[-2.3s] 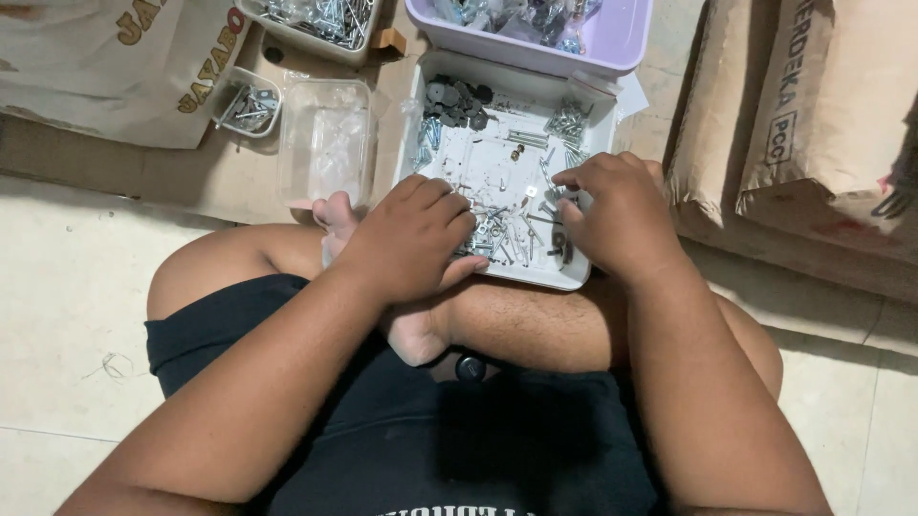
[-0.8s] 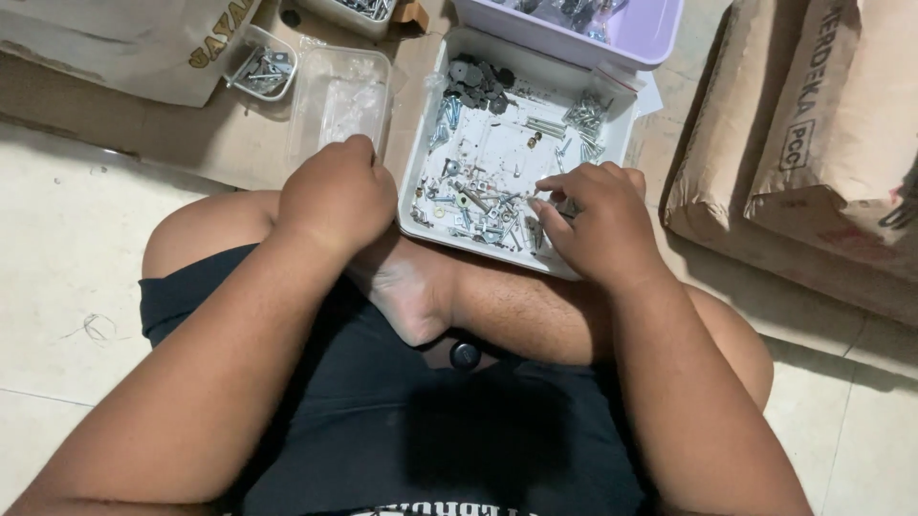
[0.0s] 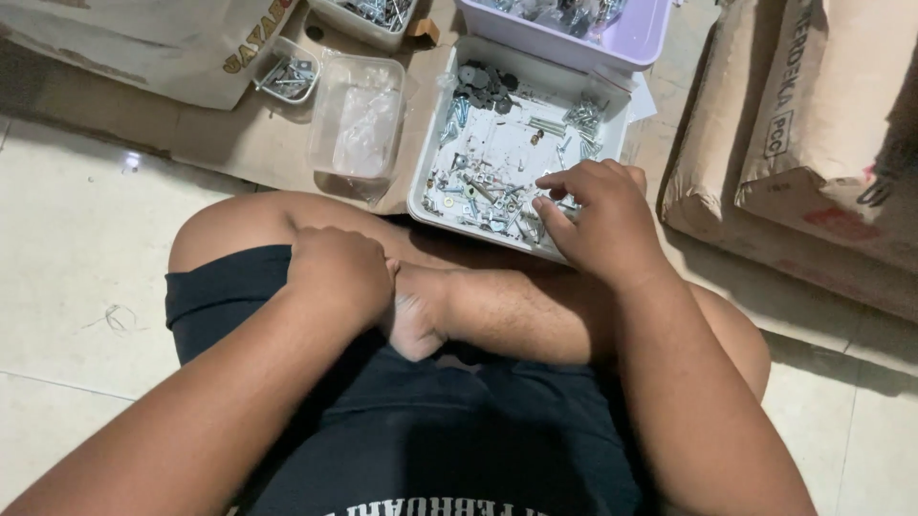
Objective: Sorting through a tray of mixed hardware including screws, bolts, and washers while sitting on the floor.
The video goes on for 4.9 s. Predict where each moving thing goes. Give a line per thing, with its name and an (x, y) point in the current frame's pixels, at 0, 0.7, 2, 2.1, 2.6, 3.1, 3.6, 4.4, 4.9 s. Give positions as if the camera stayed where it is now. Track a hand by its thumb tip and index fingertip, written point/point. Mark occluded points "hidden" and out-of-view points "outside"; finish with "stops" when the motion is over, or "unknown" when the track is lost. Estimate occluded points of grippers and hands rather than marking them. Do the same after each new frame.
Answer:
left hand: (380, 260)/(361, 266) (445, 203)/(437, 191) (468, 123)/(454, 126) (464, 117)/(452, 123) (438, 124)/(446, 118) (433, 133)/(444, 114) (432, 128)/(440, 108) (497, 236)/(481, 194) (487, 233)/(469, 199)
right hand: (541, 199)/(542, 184) (463, 221)/(463, 208) (489, 142)/(490, 136) (488, 134)/(486, 130) (485, 129)/(481, 112) (507, 149)/(499, 134) (572, 205)/(565, 190) (536, 214)/(530, 188) (540, 208)/(534, 186)

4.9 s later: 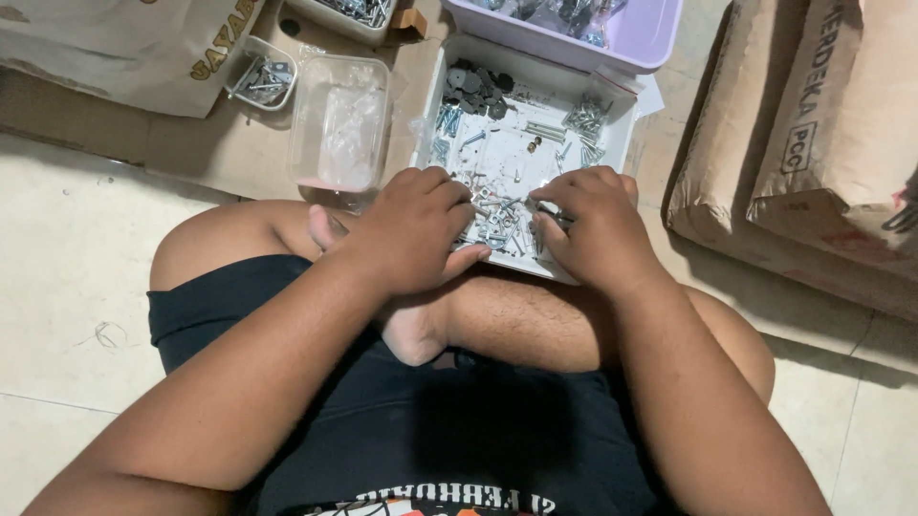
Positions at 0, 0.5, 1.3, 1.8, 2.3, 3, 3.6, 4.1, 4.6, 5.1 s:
left hand: (486, 250)/(466, 211) (466, 214)/(464, 209) (464, 221)/(451, 220) (463, 224)/(454, 221) (465, 214)/(457, 209) (465, 213)/(455, 215) (444, 208)/(444, 215) (442, 206)/(447, 211) (497, 204)/(502, 213) (498, 211)/(509, 216)
right hand: (543, 220)/(537, 196) (545, 230)/(535, 210) (567, 222)/(564, 197) (591, 206)/(589, 187) (535, 263)/(537, 240) (535, 248)/(537, 228) (600, 190)/(606, 173) (601, 192)/(603, 177) (585, 192)/(582, 175) (524, 223)/(524, 188)

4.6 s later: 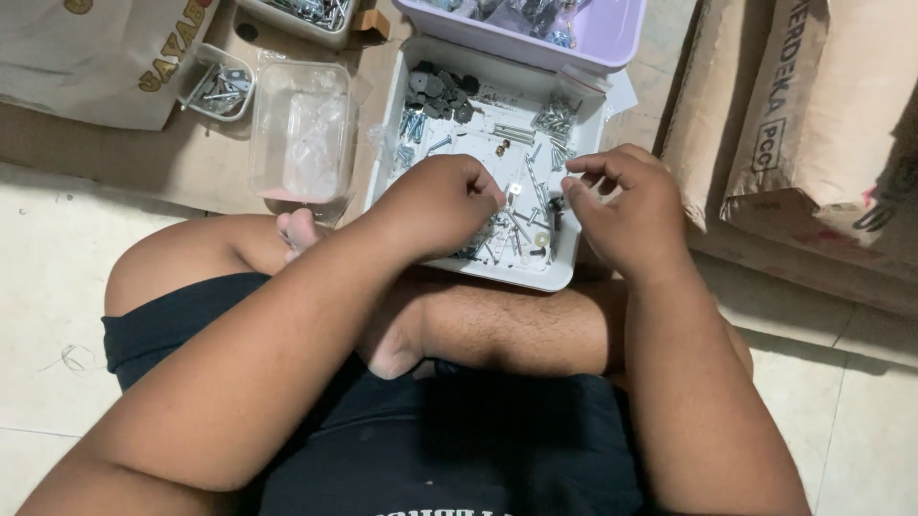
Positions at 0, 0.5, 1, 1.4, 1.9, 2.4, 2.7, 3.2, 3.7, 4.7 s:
left hand: (485, 202)/(491, 210) (487, 208)/(498, 213) (483, 201)/(493, 201) (487, 218)/(487, 211) (490, 223)/(490, 217) (463, 201)/(467, 183) (384, 155)/(380, 121) (396, 136)/(393, 112) (465, 206)/(453, 197) (457, 199)/(443, 196)
right hand: (574, 187)/(570, 170) (513, 220)/(512, 184) (533, 187)/(551, 159) (552, 170)/(570, 149) (556, 171)/(569, 151) (563, 178)/(566, 156) (552, 187)/(556, 164) (547, 193)/(549, 173) (527, 228)/(523, 203) (598, 216)/(584, 174)

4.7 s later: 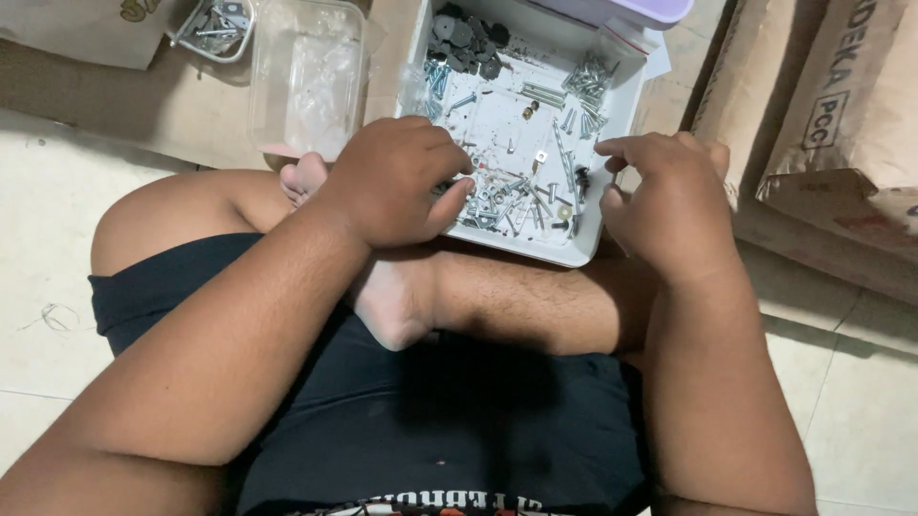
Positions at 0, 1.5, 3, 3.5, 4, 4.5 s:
left hand: (472, 174)/(455, 170) (459, 180)/(455, 169) (468, 172)/(454, 169) (468, 167)/(462, 159) (466, 165)/(463, 155) (418, 111)/(422, 86)
right hand: (616, 199)/(605, 153) (617, 222)/(587, 165) (570, 221)/(566, 201) (574, 217)/(569, 197) (572, 216)/(571, 198) (575, 211)/(569, 206)

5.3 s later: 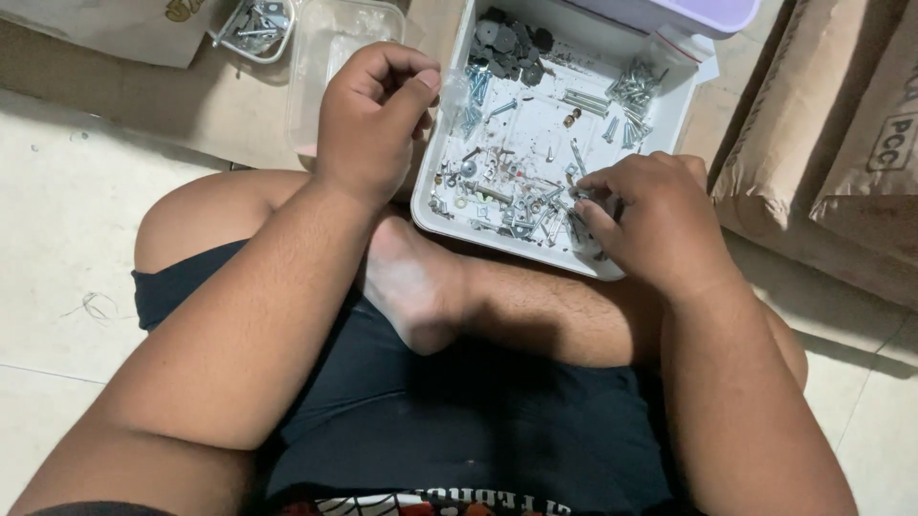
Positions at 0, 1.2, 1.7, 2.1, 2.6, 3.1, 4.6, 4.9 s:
long metal bolt: (491, 193) (491, 193) (491, 193) (491, 193) (491, 193) (520, 189) stops
left hand: (427, 87)/(428, 75) (441, 91)/(442, 84) (440, 89)/(440, 85) (441, 91)/(444, 85) (445, 109)/(449, 90) (505, 194)/(515, 168) (502, 189)/(502, 167) (503, 190)/(503, 169)
right hand: (588, 210)/(586, 190) (550, 226)/(546, 192) (574, 219)/(576, 197) (553, 206)/(560, 189) (500, 209)/(508, 203) (535, 204)/(540, 191) (534, 227)/(539, 185) (545, 189)/(534, 191)

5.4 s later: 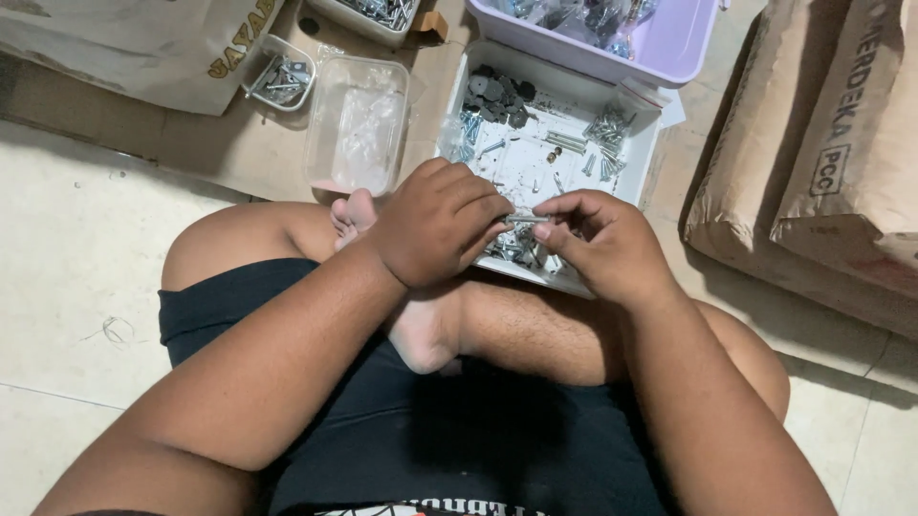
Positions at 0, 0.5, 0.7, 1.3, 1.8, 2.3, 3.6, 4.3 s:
long metal bolt: (525, 218) (538, 204) (548, 203) (548, 218) (536, 216) (542, 217) (534, 214) (518, 215)
left hand: (509, 219)/(508, 202) (530, 207)/(535, 187) (534, 208)/(539, 188) (533, 223)/(540, 205) (529, 219)/(535, 201) (531, 220)/(538, 200) (520, 217)/(531, 207) (529, 227)/(528, 209)
right hand: (543, 236)/(543, 217) (559, 201)/(550, 216) (579, 195)/(556, 206) (575, 190)/(559, 238) (556, 219)/(556, 229) (568, 200)/(572, 250) (556, 213)/(547, 206) (546, 225)/(535, 226)

